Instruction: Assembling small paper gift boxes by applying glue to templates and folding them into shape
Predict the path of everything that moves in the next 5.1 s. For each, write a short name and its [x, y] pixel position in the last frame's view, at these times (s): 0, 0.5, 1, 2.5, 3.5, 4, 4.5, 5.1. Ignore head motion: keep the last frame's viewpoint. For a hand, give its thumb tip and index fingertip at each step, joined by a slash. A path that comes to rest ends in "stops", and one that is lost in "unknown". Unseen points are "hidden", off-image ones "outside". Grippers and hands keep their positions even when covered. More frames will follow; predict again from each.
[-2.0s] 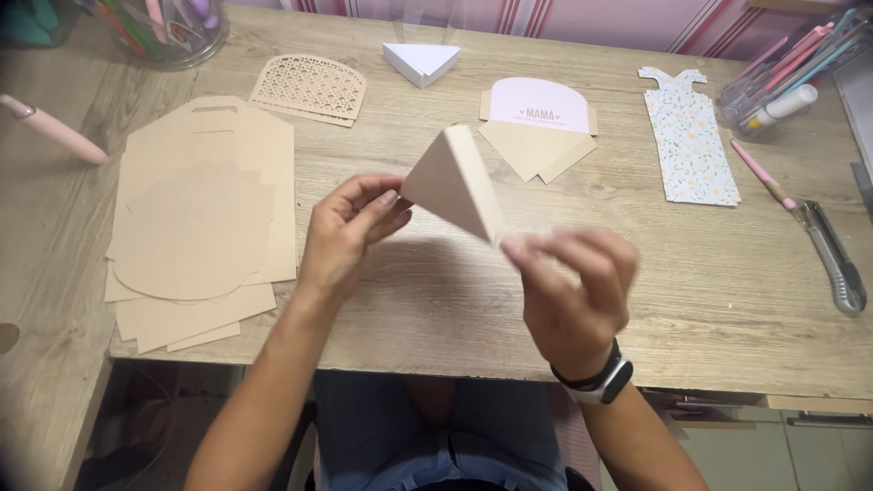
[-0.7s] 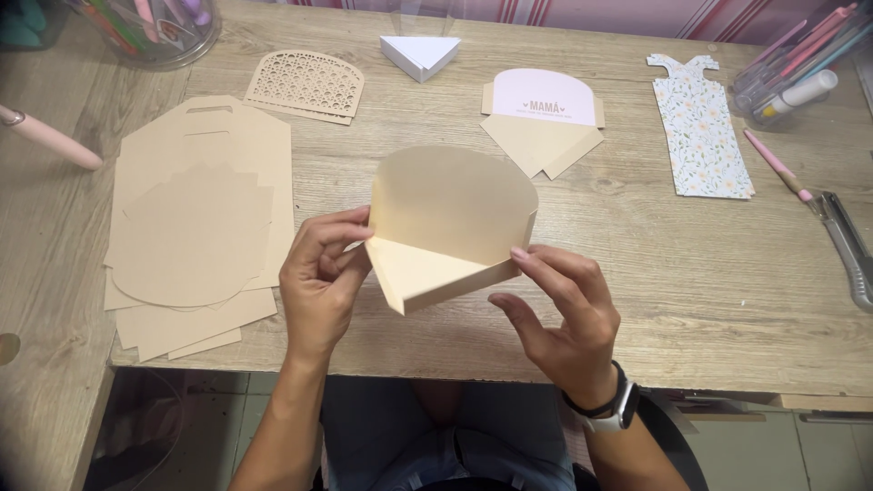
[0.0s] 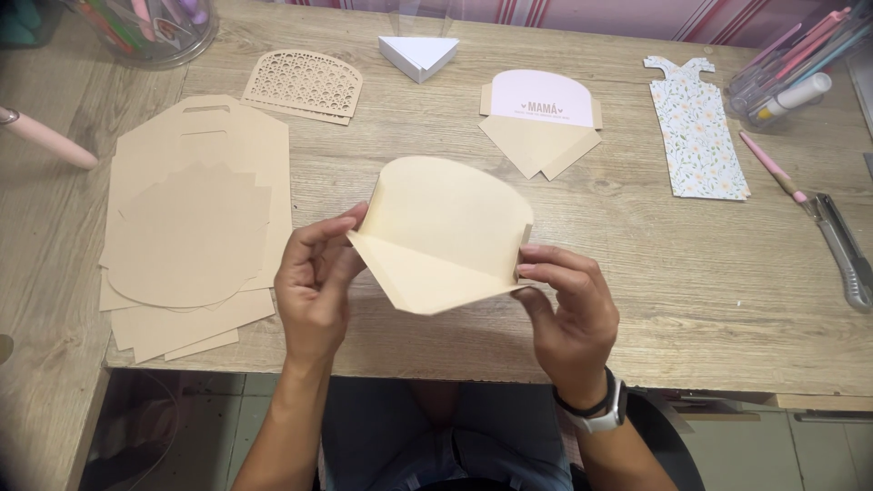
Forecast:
kraft box template with pink MAMÁ label: [443, 239] [455, 244] [451, 248] [558, 125] [540, 96] [553, 96] stops
plain kraft rounded box template: [188, 239] [188, 239] [188, 239] [188, 239] [187, 246] [179, 242] [330, 192] [490, 221]
left hand: [356, 248]/[346, 223] [380, 241]/[366, 217] [374, 234]/[368, 215] [455, 92]/[522, 127] [195, 228]/[162, 180] [162, 203]/[158, 162] [254, 139]/[217, 110] [477, 245]/[450, 160]
right hand: [516, 283]/[527, 270] [515, 258]/[529, 232] [516, 263]/[524, 238] [607, 134]/[621, 108] [532, 150]/[531, 115] [481, 211]/[479, 173] [417, 270]/[409, 215] [496, 249]/[479, 229]

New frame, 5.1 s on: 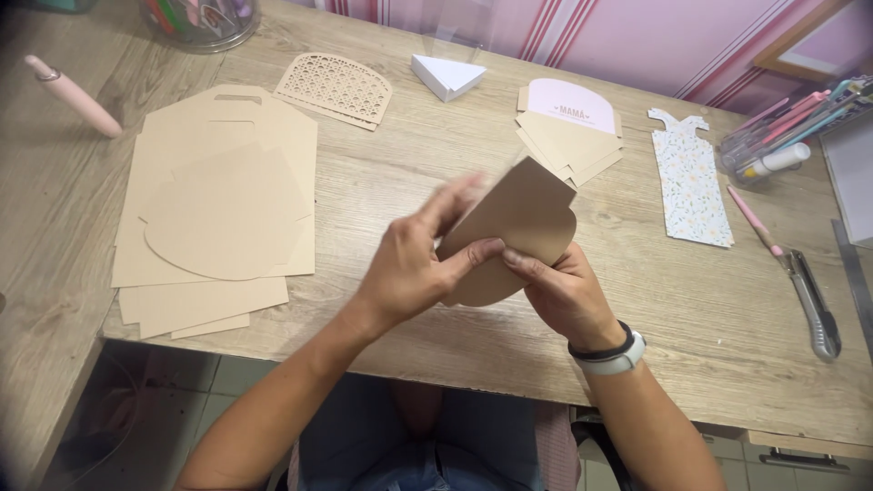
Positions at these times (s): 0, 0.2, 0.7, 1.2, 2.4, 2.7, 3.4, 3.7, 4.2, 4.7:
plain kraft rounded box template: [511, 229] [514, 227] [514, 263] [521, 279] [522, 269] [521, 255] [513, 270] [517, 276] [504, 250] [505, 289]
left hand: [501, 249]/[480, 169] [490, 239]/[497, 241] [506, 221]/[516, 167] [521, 235]/[522, 228] [525, 261]/[530, 241] [527, 232]/[535, 209] [515, 251]/[522, 200] [513, 259]/[522, 247] [472, 225]/[476, 189] [491, 265]/[507, 225]
right hand: [512, 256]/[498, 237] [502, 240]/[519, 205] [540, 251]/[539, 224] [528, 255]/[537, 249] [536, 238]/[545, 222] [527, 243]/[568, 184] [545, 243]/[549, 240] [534, 247]/[551, 237] [547, 251]/[564, 234] [538, 254]/[578, 205]

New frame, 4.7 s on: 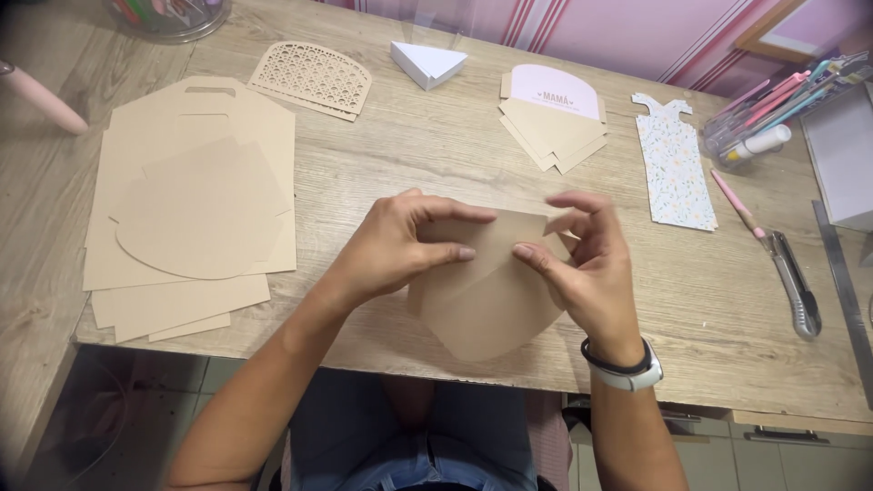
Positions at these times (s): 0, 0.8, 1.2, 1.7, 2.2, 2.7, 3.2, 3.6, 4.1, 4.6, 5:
plain kraft rounded box template: [488, 280] [494, 256] [492, 248] [493, 229] [583, 71] [553, 114] stops
plain kraft rounded box template: [199, 211] [199, 211] [199, 211] [199, 211] [199, 211] [193, 216] [198, 208] [398, 177] [466, 222] [460, 237] [479, 219]
left hand: [473, 255]/[488, 214] [469, 198]/[471, 202] [462, 197]/[463, 161] [467, 220]/[444, 153] [327, 230]/[309, 182] [199, 240]/[64, 204] [179, 210]/[114, 164] [342, 182]/[305, 149] [435, 250]/[434, 198] [435, 230]/[426, 223] [431, 235]/[425, 214]
right hand: [522, 243]/[560, 191] [534, 235]/[567, 171] [525, 242]/[523, 220] [536, 210]/[549, 188] [641, 82]/[643, 55] [565, 90]/[576, 81] [516, 94]/[523, 80] [472, 216]/[471, 184] [486, 271]/[504, 190] [491, 244]/[475, 228] [508, 246]/[541, 167]

